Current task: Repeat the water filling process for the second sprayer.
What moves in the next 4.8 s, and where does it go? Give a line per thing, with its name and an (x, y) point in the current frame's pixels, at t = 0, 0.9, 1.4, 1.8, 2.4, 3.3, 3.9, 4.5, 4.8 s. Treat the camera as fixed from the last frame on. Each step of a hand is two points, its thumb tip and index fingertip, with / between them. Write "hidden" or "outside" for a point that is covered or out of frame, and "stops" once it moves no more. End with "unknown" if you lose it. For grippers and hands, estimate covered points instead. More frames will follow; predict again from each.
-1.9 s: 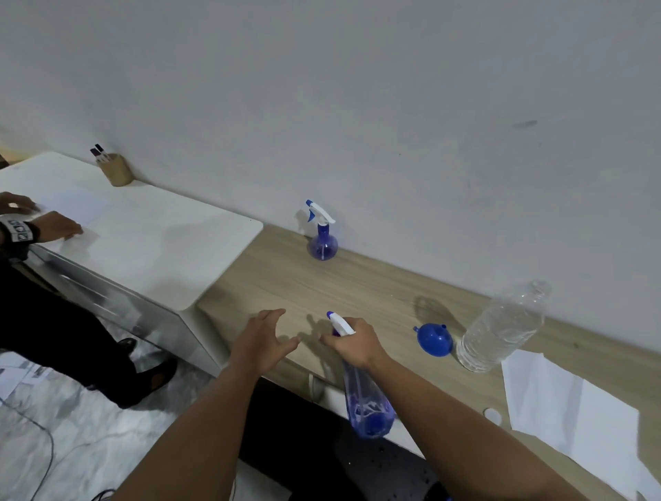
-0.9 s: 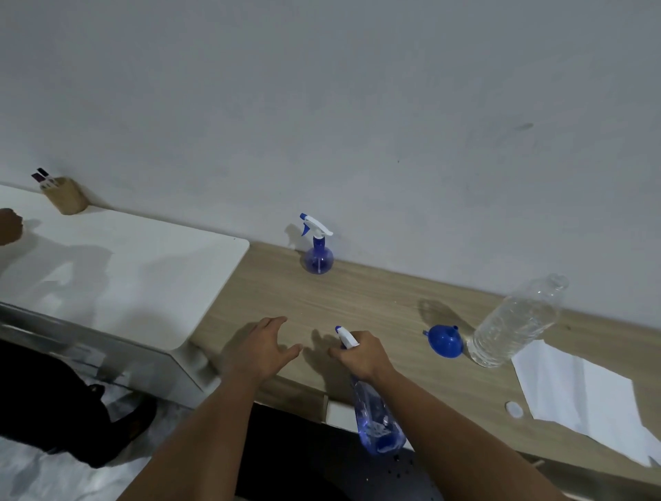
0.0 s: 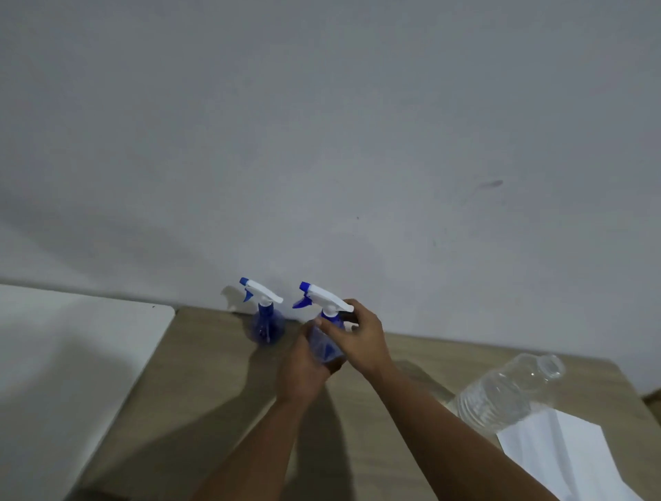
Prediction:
round dark-blue spray bottle: (266, 325) (268, 324) (262, 337) (342, 420) (421, 490) (418, 493) (414, 481) (404, 479) (401, 474)
white and blue spray head with tube: (260, 291) (261, 290) (263, 293) (352, 386) (441, 468) (434, 469) (467, 401) (473, 498) (472, 494)
left hand: (345, 359)/(319, 328) (274, 345)/(259, 328) (258, 347)/(259, 337) (349, 442)/(346, 407) (424, 495)/(424, 474) outside/(421, 483) outside/(422, 474) outside/(409, 466) outside/(407, 463)
right hand: (319, 322)/(329, 308) (297, 340)/(292, 336) (259, 320)/(265, 312) (339, 411)/(353, 402) (436, 491)/(443, 470) (442, 499)/(439, 471) (468, 430)/(467, 420) outside outside

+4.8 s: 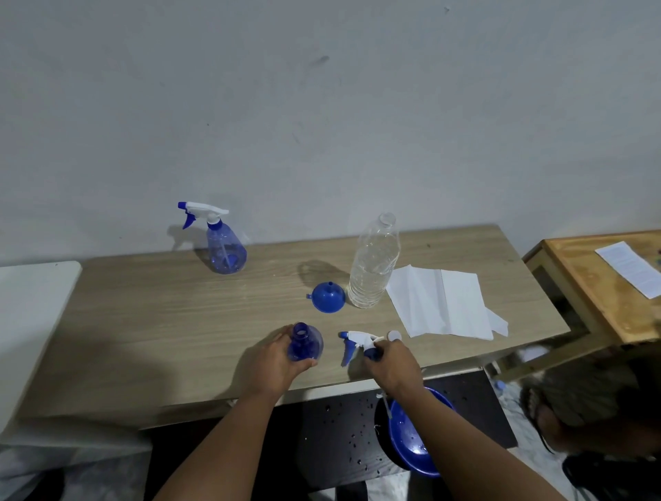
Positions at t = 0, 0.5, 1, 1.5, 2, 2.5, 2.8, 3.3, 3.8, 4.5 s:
round dark-blue spray bottle: (304, 342) (300, 328) (299, 328) (298, 328) (307, 325) (308, 322) (307, 324) (314, 331) stops
blue funnel: (327, 297) (324, 297) (315, 307) (312, 291) (302, 288) (301, 296) stops
clear plastic water bottle: (374, 262) (374, 262) (374, 262) (374, 262) (374, 262) (374, 262) (374, 262) (372, 262) (385, 267) (381, 305)
left hand: (318, 360)/(299, 331) (311, 346)/(296, 320) (304, 345)/(292, 313) (306, 346)/(294, 317) (311, 340)/(303, 320) (307, 332)/(306, 328) (324, 344)/(302, 314) (335, 325)/(290, 280) (324, 324)/(280, 284) (327, 327)/(286, 286)
right hand: (364, 354)/(370, 355) (334, 301)/(332, 289) (324, 300)/(322, 296) (307, 300)/(318, 276) (301, 311)/(318, 279) (300, 326)/(322, 277) (380, 308)/(388, 301) (355, 264)/(383, 239) (371, 255)/(398, 232) (352, 296)/(353, 260)

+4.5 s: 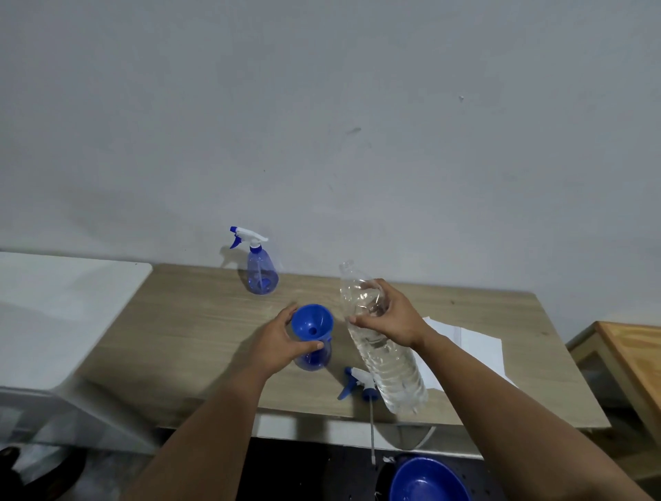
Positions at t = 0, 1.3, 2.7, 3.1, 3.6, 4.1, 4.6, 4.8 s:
round dark-blue spray bottle: (313, 354) (309, 362) (303, 364) (304, 363) (306, 360) stops
clear plastic water bottle: (382, 341) (393, 376) (391, 380) (387, 353) (385, 290) (377, 292) (377, 297) (376, 298)
left hand: (325, 348)/(300, 307) (319, 355)/(304, 317) (315, 357)/(305, 321) (318, 356)/(305, 319) (318, 354)/(303, 317) (321, 352)/(303, 314) (319, 353)/(301, 314) (320, 352)/(297, 309)
right hand: (352, 323)/(360, 291) (353, 365)/(357, 335) (347, 370)/(353, 331) (356, 331)/(368, 302) (368, 274)/(394, 252) (360, 281)/(390, 262) (355, 297)/(395, 268) (364, 310)/(404, 279)

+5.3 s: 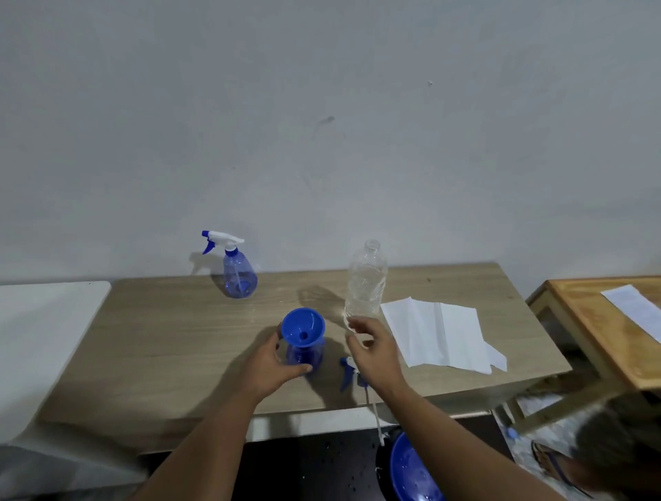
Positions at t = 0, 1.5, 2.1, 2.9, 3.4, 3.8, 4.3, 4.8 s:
round dark-blue spray bottle: (305, 357) (294, 354) (286, 362) (290, 368) (289, 370) (288, 370) (291, 377) (290, 377)
white and blue spray head with tube: (352, 371) (352, 371) (352, 371) (353, 368) (309, 282) (291, 307) (285, 348) (283, 348)
blue funnel: (303, 327) (320, 313) (316, 321) (321, 324) stops
left hand: (312, 369)/(293, 329) (297, 362)/(297, 349) (287, 371)/(288, 348) (291, 379)/(289, 359) (293, 382)/(287, 362) (292, 381)/(291, 361) (289, 378)/(281, 376) (284, 383)/(281, 374)
right hand: (347, 335)/(347, 319) (311, 320)/(327, 306) (310, 331)/(328, 315) (360, 377)/(371, 373) (304, 298)/(311, 290) (286, 323)/(291, 312) (283, 363)/(284, 346) (278, 365)/(293, 352)

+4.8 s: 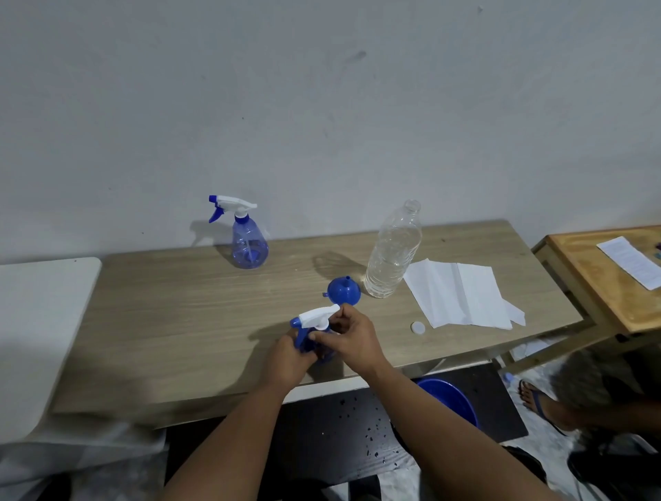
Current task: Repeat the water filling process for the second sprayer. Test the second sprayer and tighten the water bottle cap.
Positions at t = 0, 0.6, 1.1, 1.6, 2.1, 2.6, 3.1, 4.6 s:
round dark-blue spray bottle: (321, 347) (316, 350) (319, 352) (318, 349) (319, 353) (327, 373) (351, 402) (342, 404)
white and blue spray head with tube: (315, 319) (316, 323) (323, 329) (324, 321) (331, 323) (342, 335) (308, 361) (296, 359)
left hand: (316, 354)/(311, 345) (311, 355)/(309, 356) (321, 356)/(312, 360) (323, 361)/(324, 344) (324, 358)/(324, 341) (343, 381)/(331, 367) (273, 401)/(241, 372) (257, 399)/(215, 375)
right hand: (314, 337)/(326, 323) (322, 341)/(320, 321) (315, 342)/(330, 330) (324, 343)/(325, 326) (316, 341)/(324, 336) (333, 344)/(326, 320) (299, 374)/(302, 380) (295, 377)/(292, 383)

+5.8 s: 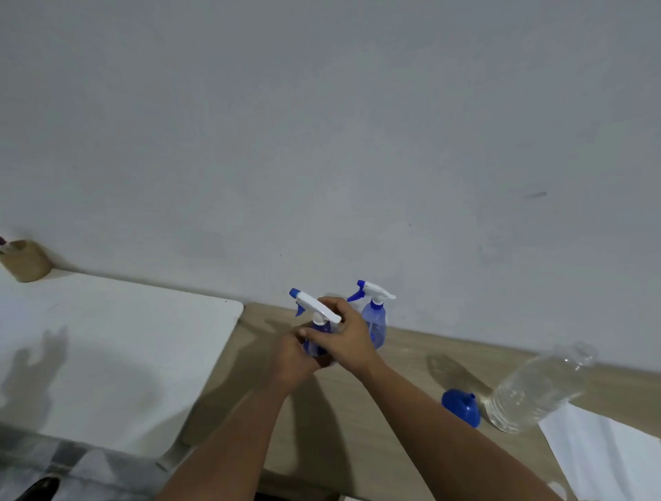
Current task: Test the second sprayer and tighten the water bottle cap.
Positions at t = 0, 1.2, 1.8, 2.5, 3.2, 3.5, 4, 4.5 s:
round dark-blue spray bottle: (317, 342) (312, 323) stops
white and blue spray head with tube: (314, 307) (312, 293) stops
white bottle cap: (557, 490) (557, 490) (554, 489) (609, 366) (579, 346) (593, 351) (588, 349) (586, 347)
left hand: (337, 361)/(330, 337) (354, 388)/(342, 370) (588, 420)/(538, 344) (604, 404)/(559, 370) (588, 403)/(550, 366) (599, 404)/(558, 363) (601, 404)/(553, 359) (597, 402)/(554, 363)
right hand: (304, 331)/(316, 308) (384, 387)/(382, 377) (563, 489)/(559, 478) (607, 373)/(601, 365) (586, 355)/(572, 337) (579, 353)/(606, 353) (583, 355)/(593, 350) (586, 359)/(585, 339)

